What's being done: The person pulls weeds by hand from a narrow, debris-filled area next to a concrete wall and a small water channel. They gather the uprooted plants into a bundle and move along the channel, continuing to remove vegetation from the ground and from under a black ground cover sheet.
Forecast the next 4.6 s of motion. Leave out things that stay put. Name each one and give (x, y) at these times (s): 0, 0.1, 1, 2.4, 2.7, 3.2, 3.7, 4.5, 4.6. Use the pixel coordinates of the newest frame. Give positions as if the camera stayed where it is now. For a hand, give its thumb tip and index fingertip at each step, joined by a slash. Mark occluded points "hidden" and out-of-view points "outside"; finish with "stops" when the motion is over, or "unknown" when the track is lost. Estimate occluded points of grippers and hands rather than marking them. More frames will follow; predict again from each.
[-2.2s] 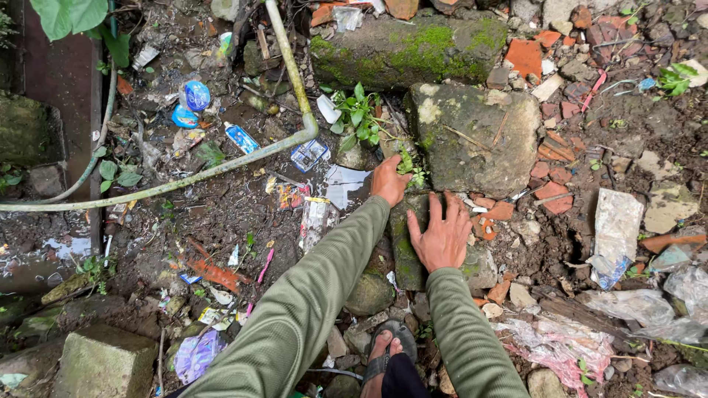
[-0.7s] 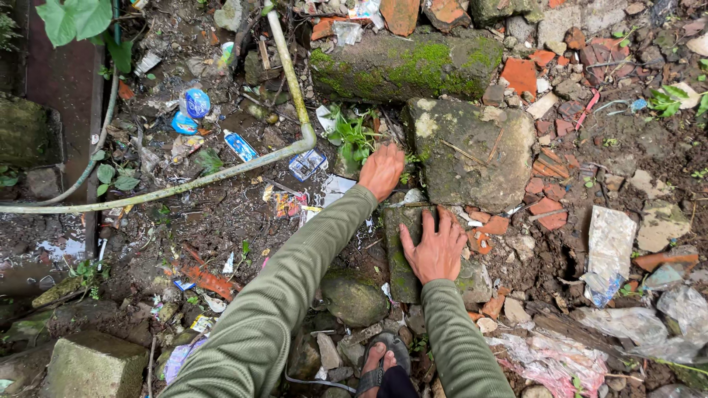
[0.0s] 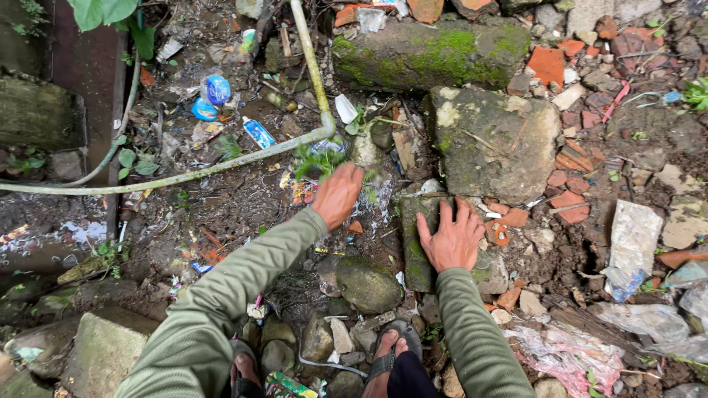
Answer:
small bunch of leafy weeds: (319, 161) (313, 153) (352, 127) (334, 199) (353, 217) (365, 238) (383, 226) (528, 252) (570, 271)
left hand: (345, 192)/(352, 182) (345, 174)/(349, 166) (387, 130)/(388, 131) (345, 251)/(347, 243) (367, 270)/(382, 232) (369, 288)/(394, 256) (365, 289)/(394, 260) (422, 308)/(457, 279) (437, 317)/(474, 291)
right hand: (421, 216)/(445, 202) (421, 216)/(445, 202) (418, 220)/(445, 205) (379, 249)/(388, 223) (375, 272)/(384, 245) (399, 276)/(393, 264) (405, 267)/(396, 260) (468, 299)/(477, 277) (496, 315)/(509, 295)

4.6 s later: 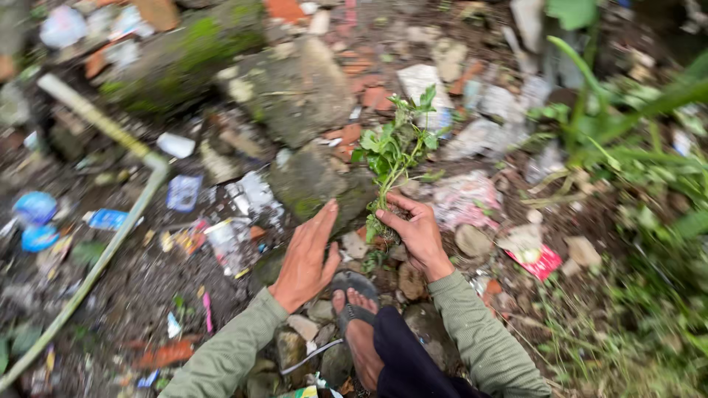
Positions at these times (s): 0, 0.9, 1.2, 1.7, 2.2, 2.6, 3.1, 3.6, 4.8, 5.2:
left hand: (332, 247)/(333, 205) (323, 243)/(326, 207) (256, 264)/(254, 225) (128, 364)/(98, 331) (148, 387)/(116, 372) outside/(114, 380) outside/(116, 392) (141, 395)/(116, 386) (145, 130)/(155, 49) outside

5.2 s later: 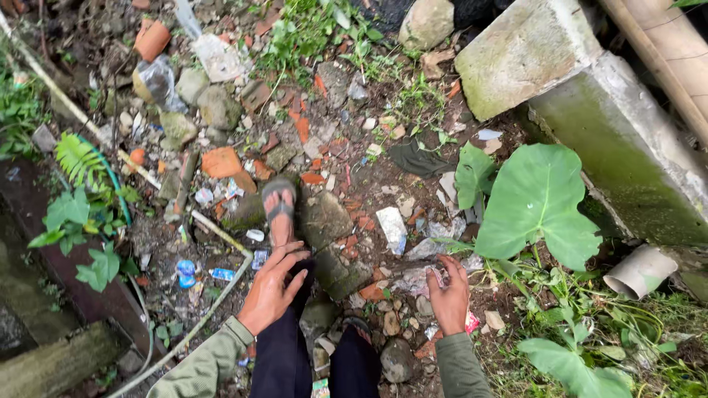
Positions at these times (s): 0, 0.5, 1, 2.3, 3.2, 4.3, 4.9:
large bundle of leafy weeds: (306, 33) (306, 33) (306, 33) (330, 44) (325, 49) (342, 77) (351, 69)
left hand: (303, 273)/(306, 253) (327, 128)/(333, 116) (360, 110)/(370, 102) (309, 54)/(310, 39) (269, 58)/(269, 45) (315, 59)/(313, 61) (337, 35)/(324, 33)
right hand: (429, 272)/(439, 254) (404, 148)/(445, 133) (413, 145)/(423, 133) (322, 91)/(325, 83) (333, 70)/(328, 71) (369, 111)/(369, 109) (366, 83)/(365, 64)

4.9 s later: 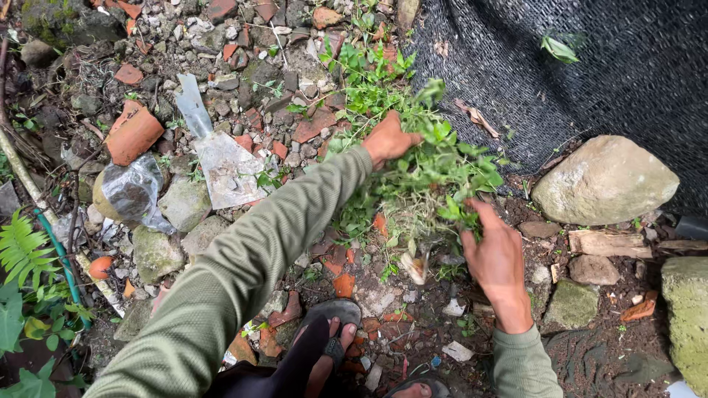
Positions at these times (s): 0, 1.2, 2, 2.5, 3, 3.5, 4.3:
large bundle of leafy weeds: (426, 171) (406, 192) (355, 207) (426, 220) (458, 209) (425, 173) (453, 237)
left hand: (418, 131)/(396, 122) (353, 189)/(360, 180) (310, 230)/(315, 222) (352, 199)/(346, 176) (389, 164)/(377, 171) (385, 233)/(383, 229) (394, 120)/(382, 66)
right hand: (465, 232)/(469, 202) (466, 247)/(467, 216) (417, 245)/(412, 208) (468, 251)/(468, 224) (490, 246)/(488, 216) (420, 222)/(416, 181) (494, 283)/(482, 257)

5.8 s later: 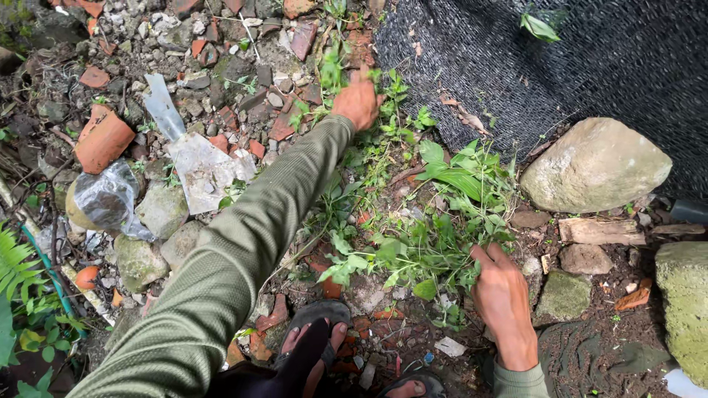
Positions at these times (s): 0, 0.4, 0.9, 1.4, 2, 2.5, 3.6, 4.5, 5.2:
large bundle of leafy weeds: (442, 227) (435, 233) (461, 250) (536, 272) (509, 280) (483, 250) (558, 264) (514, 229) (658, 354)
left hand: (373, 91)/(365, 79) (403, 157)/(388, 157) (397, 276)/(373, 268) (381, 248)/(389, 231) (349, 235)/(355, 212) (322, 199)/(334, 180) (481, 273)/(518, 243) (348, 152)/(353, 149) (385, 172)/(390, 170)
right hand: (489, 281)/(471, 246) (489, 283)/(470, 245) (529, 298)/(509, 263) (594, 345)/(603, 303) (557, 346)/(569, 297) (531, 309)/(532, 262) (581, 249)/(637, 243) (467, 233)/(507, 201) (705, 391)/outside

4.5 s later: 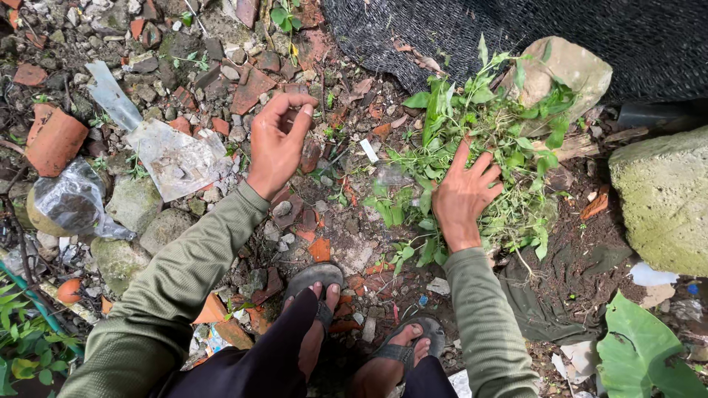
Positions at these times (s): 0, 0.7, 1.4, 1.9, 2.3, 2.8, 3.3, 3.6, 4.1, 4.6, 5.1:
large bundle of leafy weeds: (481, 166) (613, 240) outside outside hidden hidden hidden hidden hidden hidden hidden
tiny weed sprig: hidden hidden hidden hidden hidden (440, 88) (440, 88) (440, 88) (440, 87) (453, 61) hidden
left hand: (309, 109)/(314, 106) (350, 126)/(355, 124) (470, 164)/(475, 162) (483, 185)/(489, 182) (470, 189)/(474, 187) (386, 171)/(389, 167) (349, 187)/(353, 181) (329, 191)/(331, 185) (301, 199)/(303, 193) (314, 194)/(318, 190) (335, 198)/(340, 194)
right hand: (439, 179)/(471, 140) (655, 263)/outside unknown

